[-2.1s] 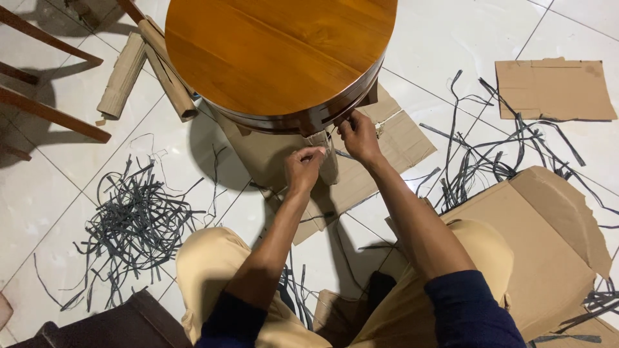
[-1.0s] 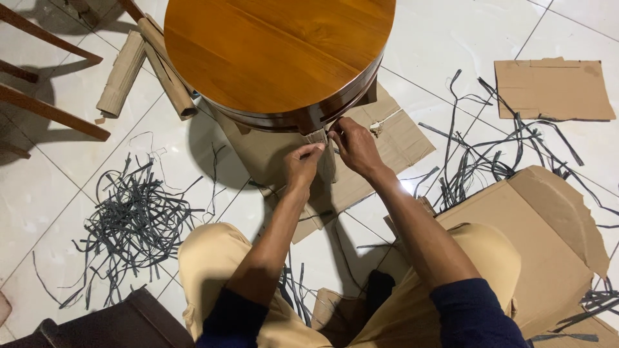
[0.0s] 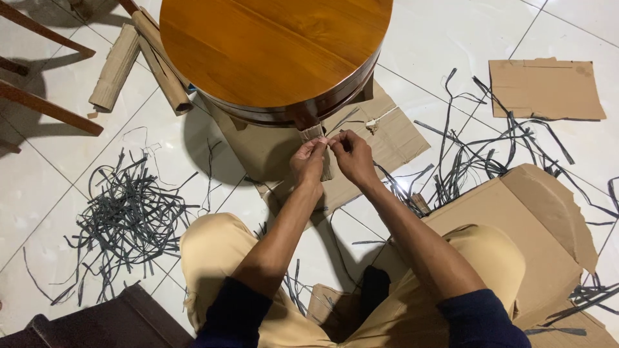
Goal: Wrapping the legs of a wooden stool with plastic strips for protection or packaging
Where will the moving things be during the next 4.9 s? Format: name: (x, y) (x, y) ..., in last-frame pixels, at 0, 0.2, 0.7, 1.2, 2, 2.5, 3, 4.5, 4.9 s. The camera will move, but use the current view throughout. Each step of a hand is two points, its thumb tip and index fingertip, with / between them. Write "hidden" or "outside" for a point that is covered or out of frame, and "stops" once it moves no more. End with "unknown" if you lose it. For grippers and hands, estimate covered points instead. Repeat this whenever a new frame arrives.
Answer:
left hand: (324, 138)/(319, 140) (324, 140)/(321, 140) (324, 141)/(325, 140) (325, 141)/(325, 144) (320, 143)/(318, 143) (327, 144)/(324, 143) (325, 147)/(324, 149) (292, 210)/(291, 207) (235, 202)/(221, 196)
right hand: (332, 143)/(332, 145) (330, 140)/(329, 137) (330, 136)/(329, 134) (330, 139)/(327, 137) (329, 143)/(326, 140) (330, 139)/(326, 138) (333, 136)/(330, 138) (325, 175)/(326, 162) (295, 193)/(294, 182)

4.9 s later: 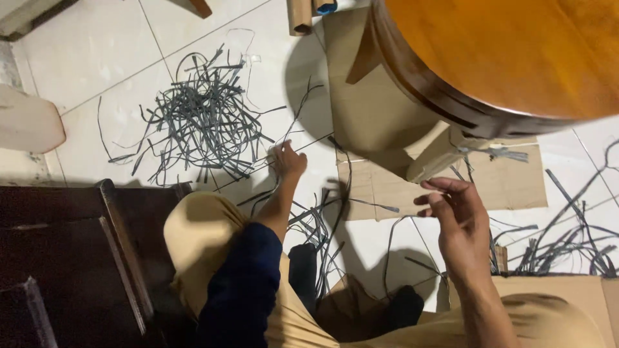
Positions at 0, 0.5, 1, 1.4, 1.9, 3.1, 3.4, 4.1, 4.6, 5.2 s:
dark gray plastic strip: hidden (266, 148) (410, 182) (451, 208) (445, 145) (428, 151) (429, 156) (421, 163) (420, 167) (427, 165)
left hand: (301, 152)/(289, 140) (291, 143)/(275, 141) (411, 228)/(419, 196) (413, 239)/(424, 232) (413, 155)/(406, 128) (409, 144)/(402, 154) (408, 149)/(411, 153) (422, 149)/(420, 148) (428, 155)/(424, 155) (427, 152)/(424, 156)
right hand: (435, 195)/(434, 182) (407, 195)/(403, 185) (434, 172)/(425, 171) (476, 186)/(463, 177) (466, 154)/(463, 145) (437, 171)/(444, 153) (448, 163)/(447, 165) (419, 172)/(411, 177) (433, 164)/(432, 173) (433, 176)/(427, 188)

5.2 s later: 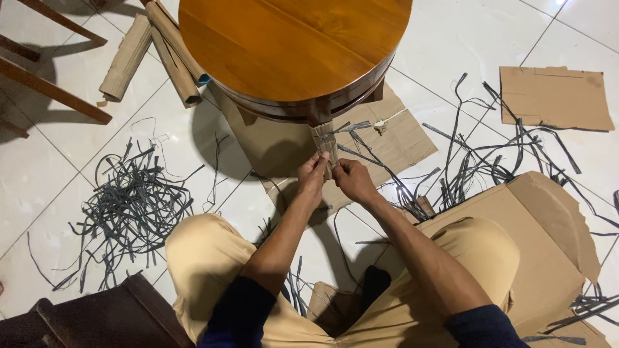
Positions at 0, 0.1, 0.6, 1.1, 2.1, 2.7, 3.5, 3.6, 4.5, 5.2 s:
dark gray plastic strip: (329, 163) (329, 163) (338, 151) (328, 159) (330, 156) (331, 155) (337, 151) (338, 149) (332, 151) (337, 146)
right hand: (335, 170)/(336, 182) (335, 170)/(335, 182) (346, 143)/(339, 151) (331, 158)/(327, 160) (330, 152)/(333, 155) (331, 152)/(330, 157) (348, 145)/(352, 146) (348, 143)/(351, 143) (343, 133)/(344, 128) (343, 134)/(343, 129)

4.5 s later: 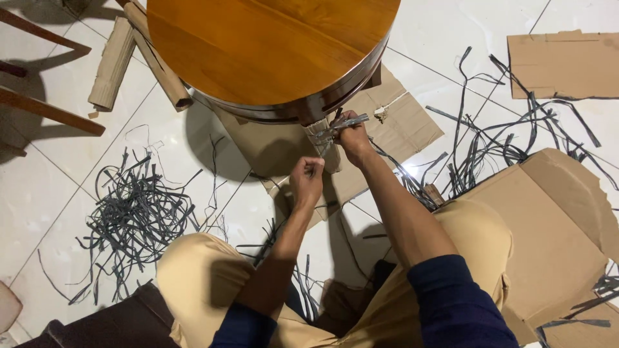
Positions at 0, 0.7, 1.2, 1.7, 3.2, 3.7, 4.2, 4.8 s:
left hand: (321, 159)/(321, 161) (328, 146)/(324, 148) (326, 142)/(326, 144) (326, 141)/(324, 144) (331, 142)/(328, 141) stops
right hand: (338, 125)/(338, 120) (337, 127)/(337, 121) (346, 129)/(339, 104) (336, 137)/(337, 141) (337, 139)/(344, 135) (335, 148)/(336, 147) (336, 147)/(338, 152) (336, 142)/(333, 148)

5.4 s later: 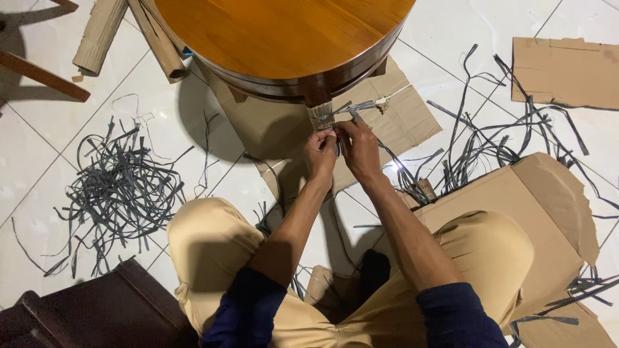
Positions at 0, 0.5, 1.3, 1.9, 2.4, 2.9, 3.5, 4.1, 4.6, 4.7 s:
left hand: (334, 134)/(332, 132) (331, 132)/(330, 130) (330, 133)/(329, 133) (330, 140)/(327, 131) (328, 138)/(326, 134) (324, 139)/(324, 139) (297, 184)/(290, 179) (224, 197)/(211, 194) (201, 193)/(192, 192) (200, 192)/(191, 189)
right hand: (339, 132)/(334, 127) (340, 133)/(333, 127) (338, 137)/(332, 132) (338, 129)/(334, 133) (334, 131)/(333, 137) (353, 122)/(350, 126) (319, 223)/(319, 213) (268, 241)/(266, 226) (272, 238)/(276, 221) (270, 237)/(275, 220)

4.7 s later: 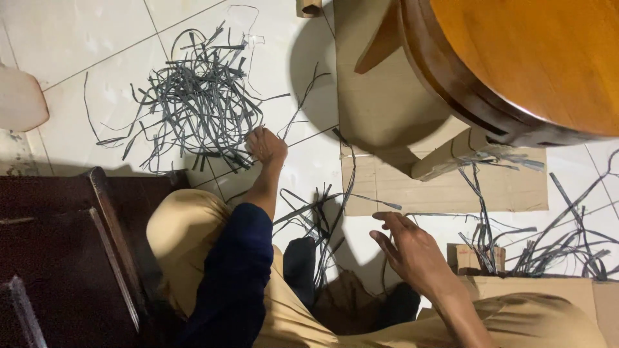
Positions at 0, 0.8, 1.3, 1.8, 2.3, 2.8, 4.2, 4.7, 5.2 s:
dark gray plastic strip: (255, 137) (420, 193) (438, 180) (422, 164) (418, 166) (426, 164) (437, 187) (443, 184) (445, 186)
left hand: (274, 139)/(266, 133) (413, 178)/(417, 166) (402, 144)/(401, 133) (406, 161)/(402, 147) (403, 158)/(405, 150) (416, 150)/(411, 153) (423, 183)/(428, 181) (429, 192)/(432, 193) (438, 198)/(441, 198)
right hand: (373, 235)/(377, 218) (424, 211)/(432, 188) (484, 191)/(476, 184) (447, 165)/(446, 153) (421, 171)/(438, 153) (437, 165)/(443, 162) (452, 183)/(449, 175) (448, 180)/(447, 172) (444, 182)/(442, 172)

